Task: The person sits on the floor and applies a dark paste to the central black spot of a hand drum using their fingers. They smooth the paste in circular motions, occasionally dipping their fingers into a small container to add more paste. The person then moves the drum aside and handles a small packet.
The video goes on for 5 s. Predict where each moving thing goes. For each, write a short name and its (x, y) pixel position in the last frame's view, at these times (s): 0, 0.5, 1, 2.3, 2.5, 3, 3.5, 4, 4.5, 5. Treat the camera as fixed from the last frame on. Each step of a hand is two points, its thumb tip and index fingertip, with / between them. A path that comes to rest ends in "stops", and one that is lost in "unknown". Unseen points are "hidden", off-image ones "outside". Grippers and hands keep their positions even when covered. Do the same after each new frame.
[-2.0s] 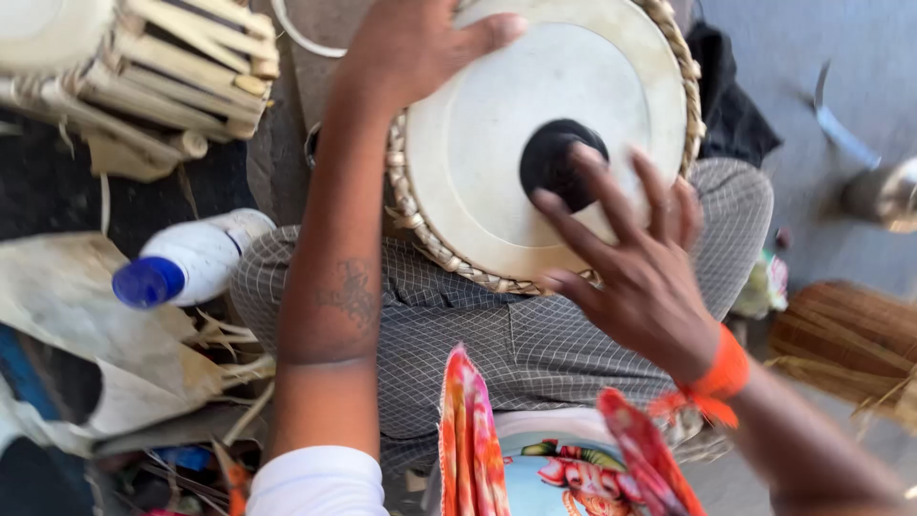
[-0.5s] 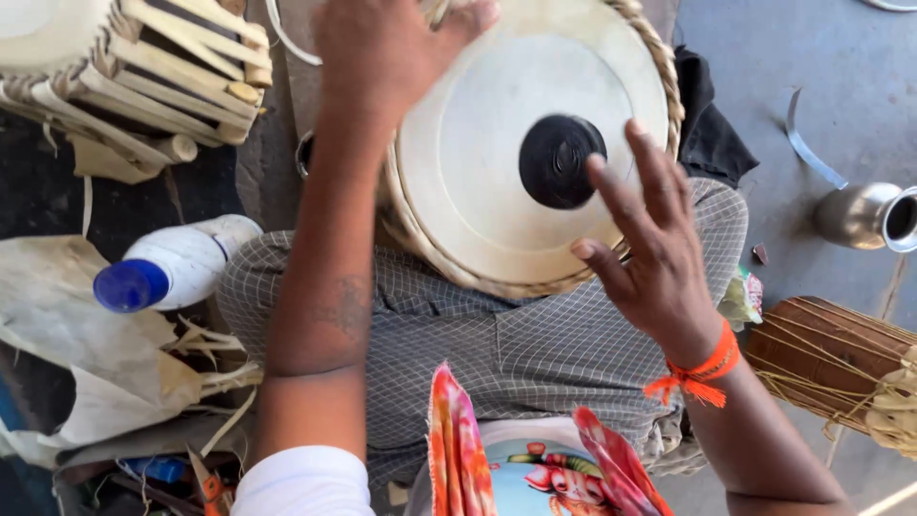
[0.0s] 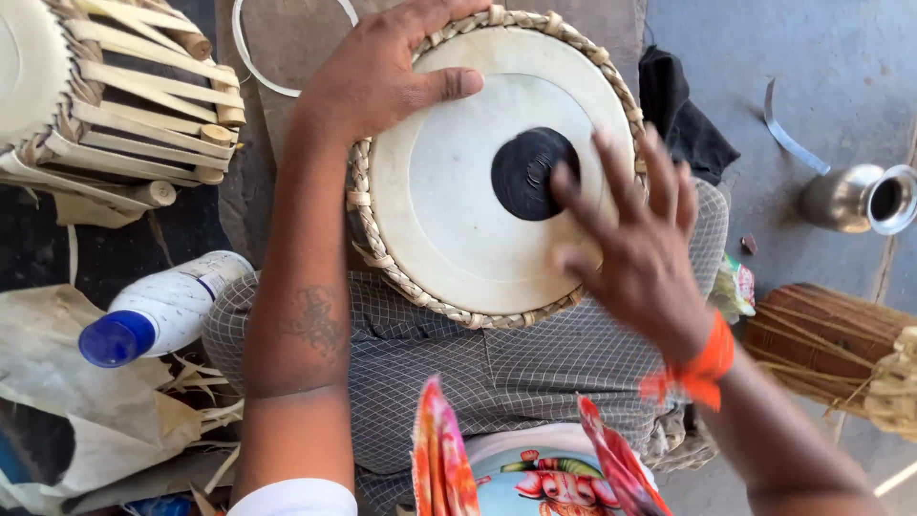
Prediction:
hand drum with black central spot: (496, 166) (499, 180) (500, 172) (501, 177) (493, 169) (504, 169) (496, 167) (515, 195) (516, 195) (522, 187)
left hand: (484, 91)/(475, 6) (488, 110)/(483, 17) (482, 96)/(456, 28) (485, 100)/(458, 37) (471, 91)/(438, 34) (486, 88)/(456, 24) (467, 76)/(429, 30) (499, 90)/(500, 34) (497, 92)/(494, 34) (500, 83)/(500, 23)
right hand: (540, 252)/(551, 169) (518, 227)/(524, 158) (528, 281)/(533, 210) (513, 224)/(522, 158) (512, 283)/(521, 209) (533, 211)/(544, 140) (510, 290)/(517, 216) (534, 244)/(531, 171) (533, 286)/(537, 207) (534, 219)/(539, 148)

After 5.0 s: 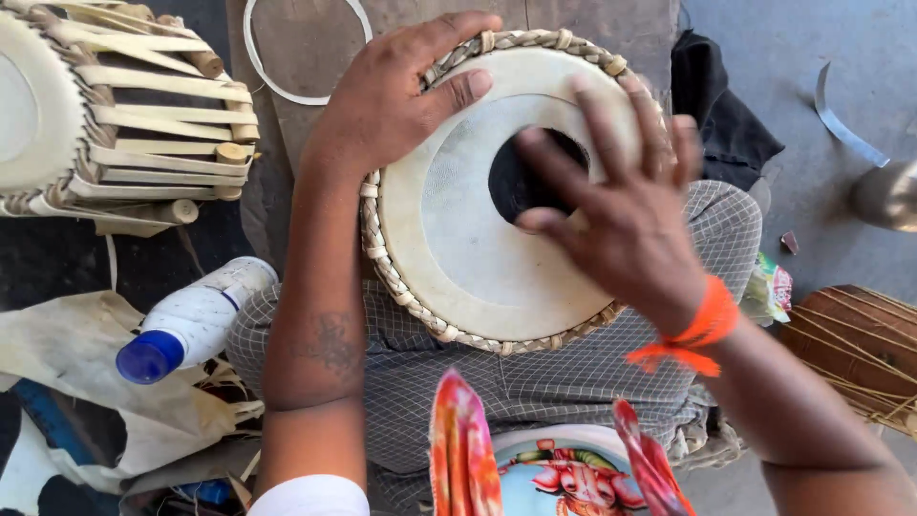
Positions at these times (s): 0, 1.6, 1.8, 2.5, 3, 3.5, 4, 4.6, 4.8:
hand drum with black central spot: (516, 191) (517, 192) (500, 210) (516, 189) (534, 181) (525, 178) (519, 188) (524, 181) (511, 185)
right hand: (527, 224)/(534, 149) (551, 289)/(572, 216) (572, 262)/(581, 176) (524, 272)/(516, 191) (507, 264)/(498, 192) (516, 238)/(517, 160) (508, 283)/(507, 206) (488, 235)/(493, 158) (496, 287)/(498, 211)

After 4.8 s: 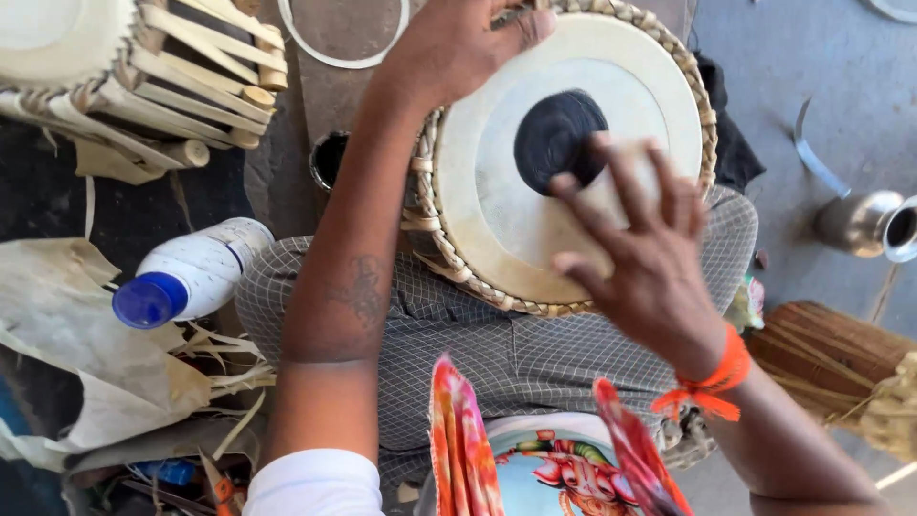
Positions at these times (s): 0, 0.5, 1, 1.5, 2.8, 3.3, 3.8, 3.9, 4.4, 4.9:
hand drum with black central spot: (565, 156) (583, 149) (580, 149) (571, 156) (585, 147) (583, 143) (574, 162) (573, 159) stops
left hand: (552, 21)/outside (556, 18)/outside (561, 14)/outside (560, 19)/outside (562, 14)/outside (555, 8)/outside (567, 21)/outside (564, 19)/(548, 5) (551, 7)/(544, 0) (543, 5)/(534, 0)
right hand: (547, 249)/(558, 175) (543, 209)/(553, 140) (565, 190)/(582, 117) (561, 233)/(575, 159) (548, 242)/(563, 168) (537, 204)/(548, 133) (551, 282)/(549, 204) (526, 267)/(525, 188) (527, 226)/(531, 154) (547, 199)/(553, 127)

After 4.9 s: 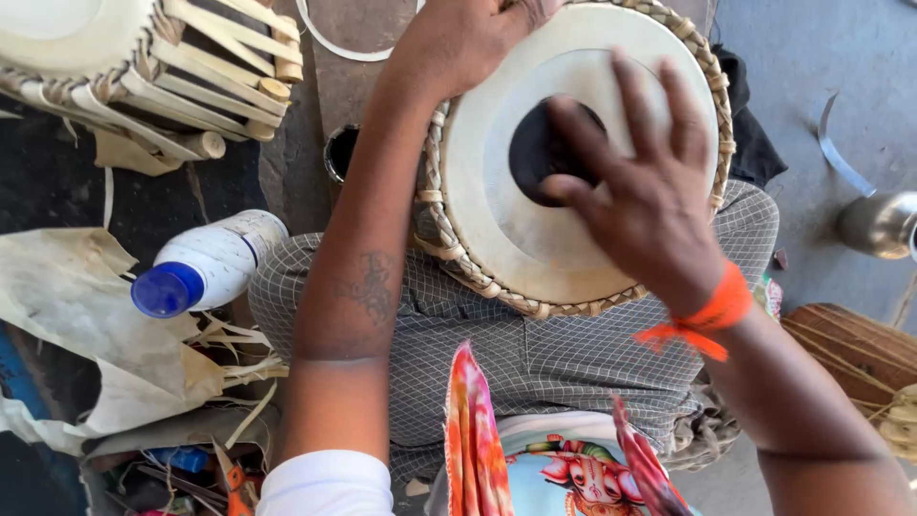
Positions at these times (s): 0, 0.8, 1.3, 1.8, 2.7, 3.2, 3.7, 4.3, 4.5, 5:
right hand: (552, 198)/(559, 126) (521, 239)/(525, 164) (537, 210)/(543, 137) (541, 198)/(560, 122) (622, 232)/(657, 160) (540, 269)/(530, 192) (535, 271)/(541, 193) (570, 230)/(587, 157) (540, 291)/(545, 212) (566, 308)/(565, 228)

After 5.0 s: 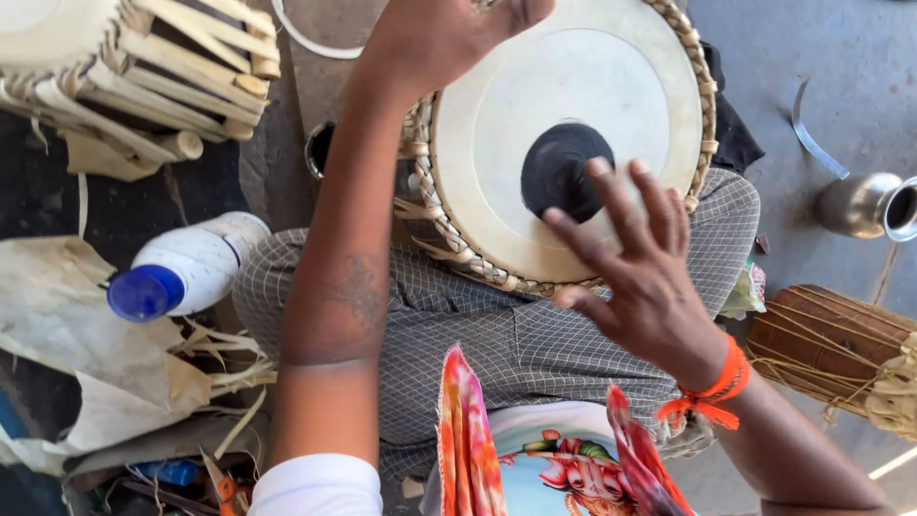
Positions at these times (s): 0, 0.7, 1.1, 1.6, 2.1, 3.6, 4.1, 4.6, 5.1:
hand drum with black central spot: (562, 135) (559, 134) (555, 149) (550, 147) (546, 150) (553, 149) (550, 150) (555, 138) (552, 147)
left hand: (549, 23)/outside (530, 17)/(507, 12) (533, 35)/(499, 10) (522, 35)/(495, 20) (530, 30)/(505, 0) (534, 28)/(509, 9) (526, 23)/(515, 4) (544, 40)/outside (546, 50)/outside
right hand: (554, 300)/(550, 222) (522, 281)/(522, 202) (552, 290)/(555, 211) (535, 283)/(540, 202) (561, 288)/(560, 211) (576, 248)/(592, 176) (570, 247)/(593, 178) (578, 267)/(570, 194) (595, 222)/(609, 152)

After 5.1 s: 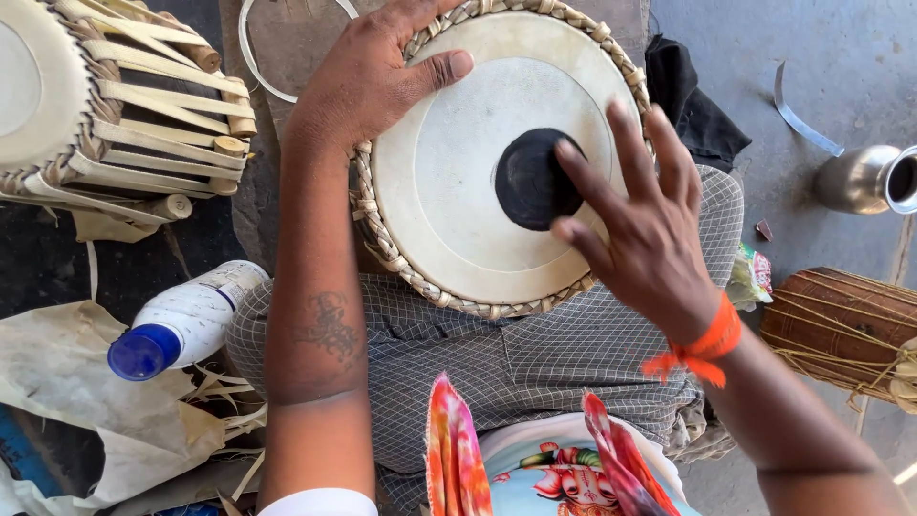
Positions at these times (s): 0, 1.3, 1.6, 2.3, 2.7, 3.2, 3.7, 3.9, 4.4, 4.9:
left hand: (472, 68)/outside (463, 69)/(433, 5) (465, 66)/outside (470, 66)/outside (469, 66)/(440, 1) (467, 69)/(440, 3) (467, 64)/(437, 5) (466, 64)/(435, 3) (463, 72)/(442, 2) (464, 63)/(430, 10)
right hand: (552, 229)/(557, 155) (554, 242)/(567, 158) (526, 218)/(536, 140) (518, 224)/(522, 151) (515, 232)/(514, 157) (517, 237)/(510, 167) (522, 239)/(507, 174) (534, 245)/(513, 177) (558, 257)/(548, 175) (544, 228)/(534, 154)

